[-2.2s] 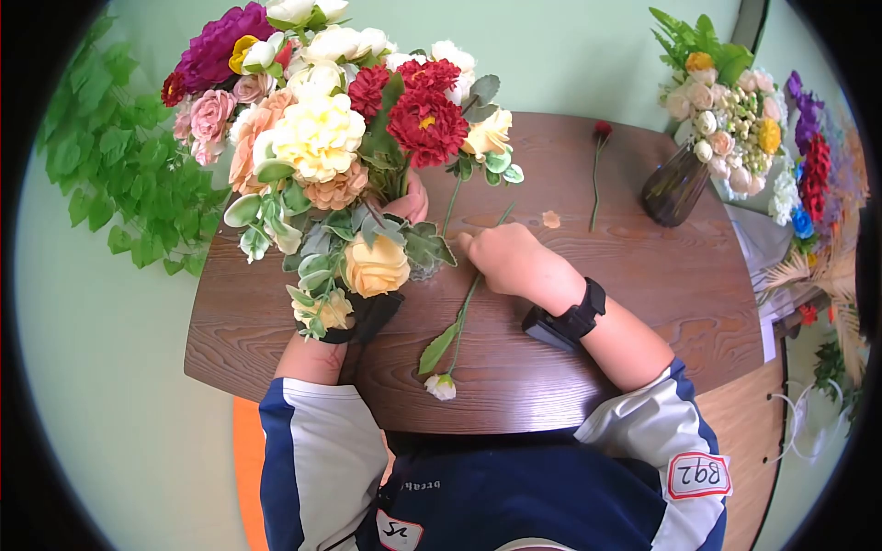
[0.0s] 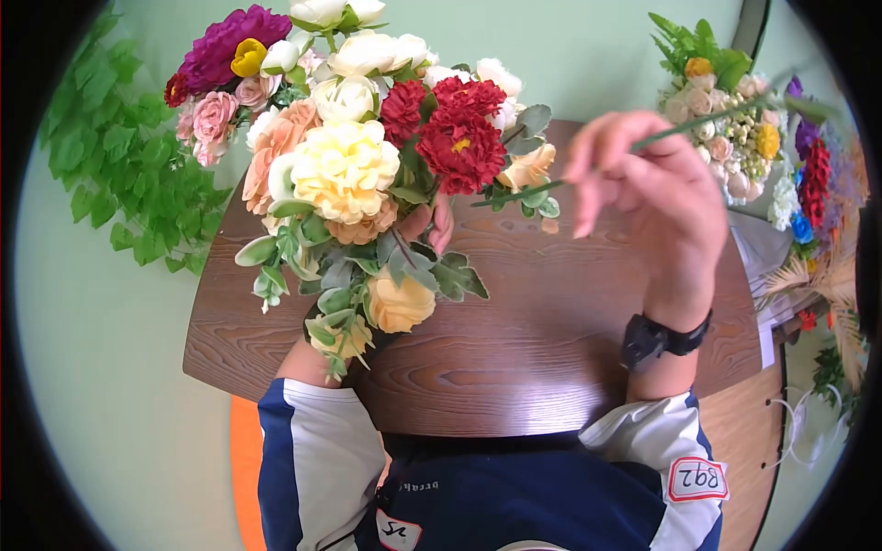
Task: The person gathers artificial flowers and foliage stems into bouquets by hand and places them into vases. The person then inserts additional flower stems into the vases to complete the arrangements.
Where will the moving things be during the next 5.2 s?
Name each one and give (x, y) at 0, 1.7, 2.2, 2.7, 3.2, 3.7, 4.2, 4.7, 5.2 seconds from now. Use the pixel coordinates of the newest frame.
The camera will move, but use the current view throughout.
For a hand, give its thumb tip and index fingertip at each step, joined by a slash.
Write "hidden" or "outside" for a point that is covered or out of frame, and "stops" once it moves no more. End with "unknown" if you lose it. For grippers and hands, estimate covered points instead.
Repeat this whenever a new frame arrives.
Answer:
white flower stem with leaf: (696, 124) (588, 74) (543, 83) (539, 87) (646, 115) (580, 112) (573, 160) (552, 152) (558, 125)
right hand: (640, 157)/(607, 160) (494, 178)/(489, 192) (472, 201)/(481, 216) (465, 211)/(479, 224) (480, 199)/(502, 211) (458, 215)/(473, 219) (471, 206)/(483, 222) (465, 208)/(482, 221) (470, 203)/(482, 209)

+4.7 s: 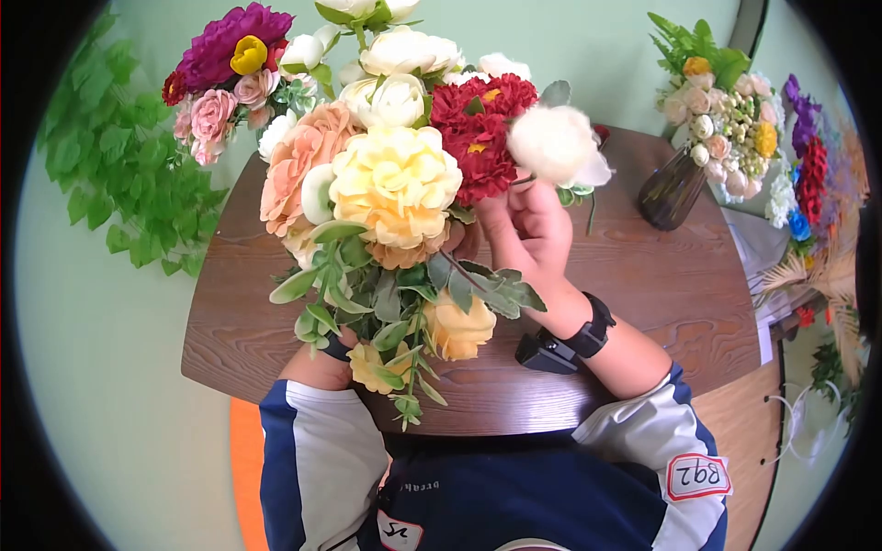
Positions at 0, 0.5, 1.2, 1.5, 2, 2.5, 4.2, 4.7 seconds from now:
cream and peach bouquet in clear glass vase: (405, 204) (407, 203) (397, 204) (391, 202) (368, 177) (355, 156) hidden hidden
white flower stem with leaf: (554, 149) (559, 123) (535, 156) (527, 149) (456, 105) (424, 77) hidden hidden
red yellow-centered flower stem with leaf: hidden hidden hidden hidden (454, 200) (461, 184) (650, 38) (616, 31)
left hand: (457, 213)/(451, 221) (459, 214)/(450, 222) (462, 211)/(451, 219) (466, 210)/(454, 217) (450, 208)/(442, 204) (397, 174)/(411, 185) unknown
right hand: (468, 205)/(485, 218) (472, 200)/(484, 206) (457, 220)/(462, 204) (453, 223)/(460, 203) (563, 169)/(601, 131) (460, 219)/(450, 197) (570, 148)/(564, 136) (515, 183)/(529, 188)

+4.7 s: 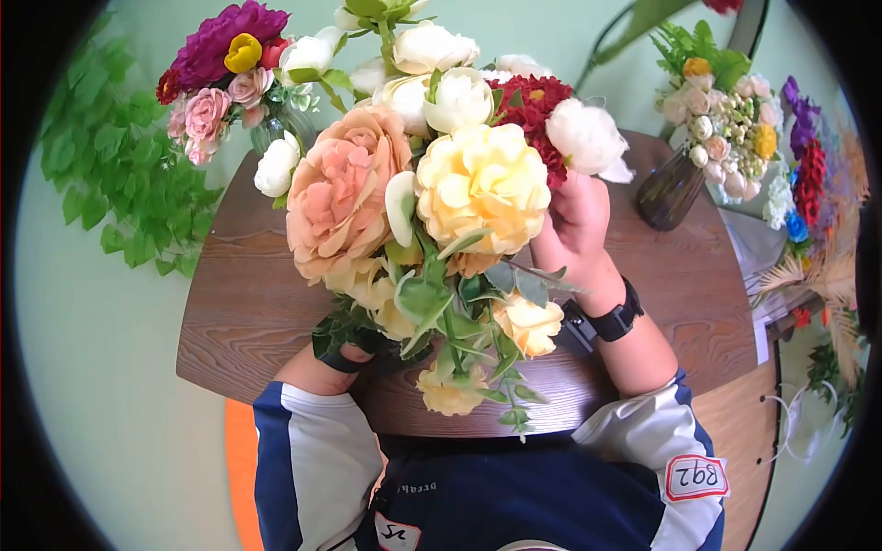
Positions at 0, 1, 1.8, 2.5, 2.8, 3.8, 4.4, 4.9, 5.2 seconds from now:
red yellow-centered flower stem with leaf: (620, 30) (697, 150) (708, 179) (683, 109) (685, 138) (671, 233) (612, 192) (615, 166) (542, 201)
right hand: (514, 185)/(528, 190) (513, 207)/(516, 202) (508, 210)/(516, 206) (476, 213)/(487, 207) (468, 221)/(478, 211) (506, 220)/(486, 198) (478, 244)/(455, 225) (472, 241)/(477, 212) (473, 250)/(461, 223)

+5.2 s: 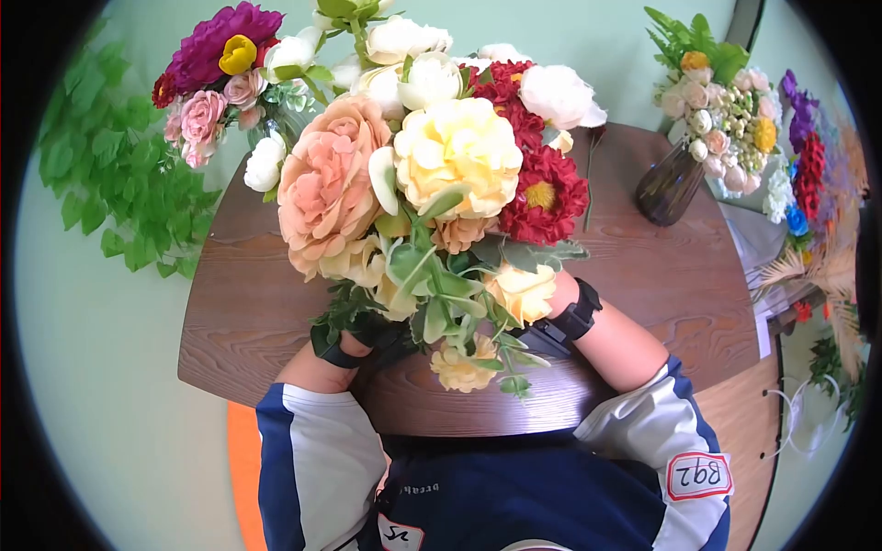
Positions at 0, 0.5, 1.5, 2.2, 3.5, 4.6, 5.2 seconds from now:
cream and peach bouquet in clear glass vase: hidden hidden hidden hidden (389, 201) (366, 197) (352, 199)
white flower stem with leaf: hidden hidden hidden hidden (474, 121) (254, 172) (320, 123)
red yellow-centered flower stem with leaf: (540, 197) (523, 184) hidden hidden (429, 232) (279, 276) (312, 224)
dark red carnation stem: (590, 174) (590, 174) (575, 176) (778, 116) (752, 168) (677, 170) (669, 126)
right hand: (472, 247)/(459, 220) (503, 195)/(506, 178) (567, 207)/(574, 210) (723, 117)/(719, 113) (660, 230)/(657, 228) (524, 214)/(516, 219) (501, 218)/(497, 216)

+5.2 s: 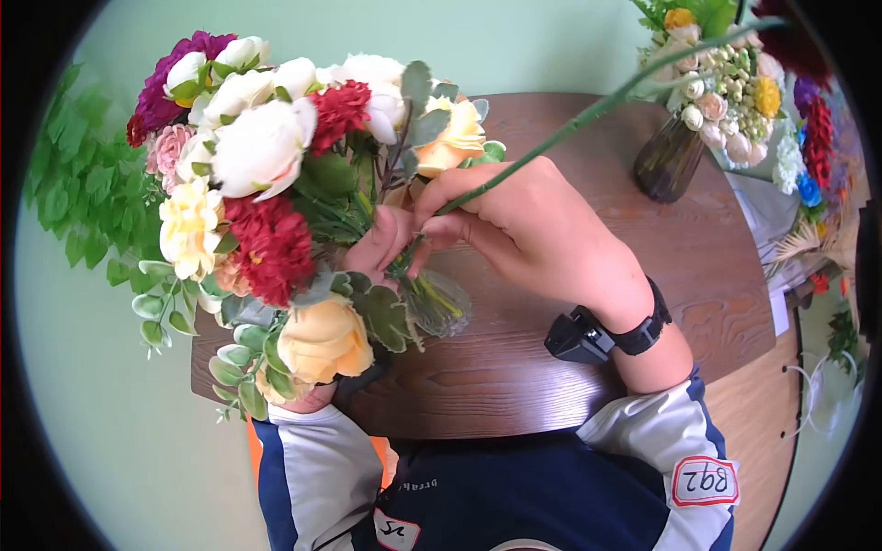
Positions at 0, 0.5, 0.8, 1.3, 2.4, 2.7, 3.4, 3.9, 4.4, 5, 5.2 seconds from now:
cream and peach bouquet in clear glass vase: (303, 218) (285, 228) (275, 228) (274, 227) (297, 230) (293, 220) (311, 213) (317, 215) (309, 224) (306, 224) (337, 201)
white flower stem with leaf: (262, 149) (348, 123) (362, 110) (362, 105) (393, 114) (381, 100) (410, 78) (412, 81) (401, 97) (347, 122) (385, 99)
red yellow-centered flower stem with leaf: (267, 248) (350, 226) (364, 211) (362, 209) (393, 220) (385, 200) (421, 181) (424, 189) (398, 209) (353, 224) (391, 189)
dark red carnation stem: (627, 90) (578, 52) (579, 55) (550, 38) (558, 35) (640, 115) (592, 51) (617, 83) (612, 90) (563, 57) (800, 125)
left hand: (357, 208)/(371, 270) (338, 229)/(357, 279) (337, 235)/(360, 282) (333, 244)/(356, 282) (331, 281)/(352, 305) (340, 265)/(361, 287) (346, 283)/(365, 297) (342, 291)/(359, 301) (344, 291)/(360, 298) (345, 293)/(358, 297) (337, 307)/(351, 308)
right hand: (440, 225)/(437, 222) (418, 214)/(410, 212) (414, 207)/(408, 210) (423, 200)/(429, 205) (413, 204)/(419, 216) (415, 217)/(413, 216) (413, 215)/(415, 213) (410, 210)/(413, 211) (406, 215)/(405, 223) (428, 180)/(432, 185) (750, 97)/(704, 70)

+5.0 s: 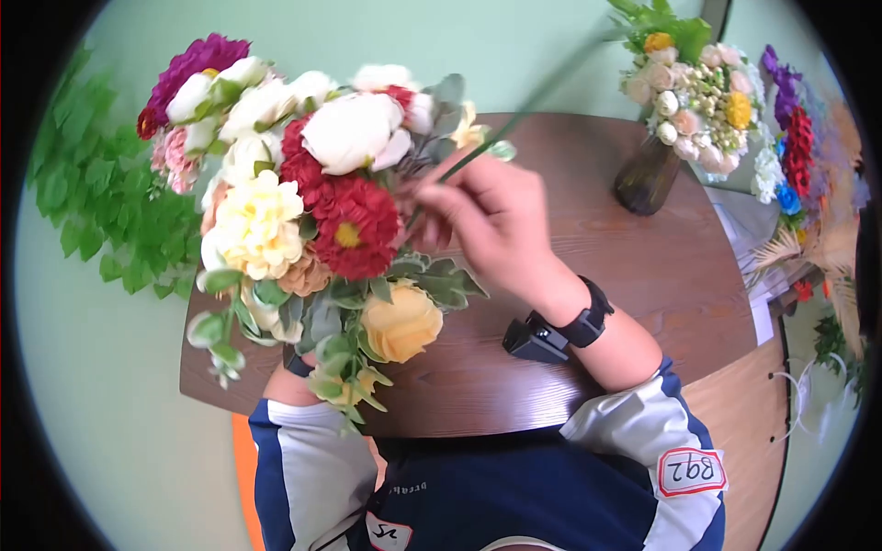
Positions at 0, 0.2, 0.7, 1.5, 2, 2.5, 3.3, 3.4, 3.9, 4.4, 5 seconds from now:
cream and peach bouquet in clear glass vase: (317, 220) (345, 203) (380, 151) (441, 102) (412, 84) stops
white flower stem with leaf: (351, 132) (387, 113) (477, 52) (508, 27) hidden hidden hidden hidden hidden hidden hidden
red yellow-centered flower stem with leaf: (353, 229) (389, 198) (486, 110) (526, 65) hidden hidden hidden hidden hidden hidden hidden
dark red carnation stem: (551, 83) (744, 126) (768, 121) (784, 174) (398, 255) (313, 89) (248, 24) outside (354, 77) (293, 145) (277, 33)
magenta and pink bouquet in green glass vase: (179, 117) (179, 117) (179, 117) (179, 117) (179, 117) (179, 143) (220, 119) (220, 121) (224, 121) (221, 122) (234, 119)
left hand: (343, 293)/(354, 298) (334, 308)/(347, 310) (406, 249)/(412, 252) (465, 187)/(467, 165) (338, 181)/(335, 191) (299, 184)/(246, 188) (335, 204)/(304, 168) (336, 203)/(305, 169) (338, 203)/(307, 170) (337, 202)/(305, 168) (348, 206)/(317, 167)
right hand: (435, 183)/(438, 188) (699, 109)/(662, 90) (716, 96)/(700, 74) (771, 145)/(716, 158) (303, 238)/(291, 237) (256, 118)/(254, 117) (259, 103)/(257, 93) (263, 106)/(261, 96) (274, 122)/(269, 113) (256, 140)/(240, 115) (252, 102)/(246, 98)

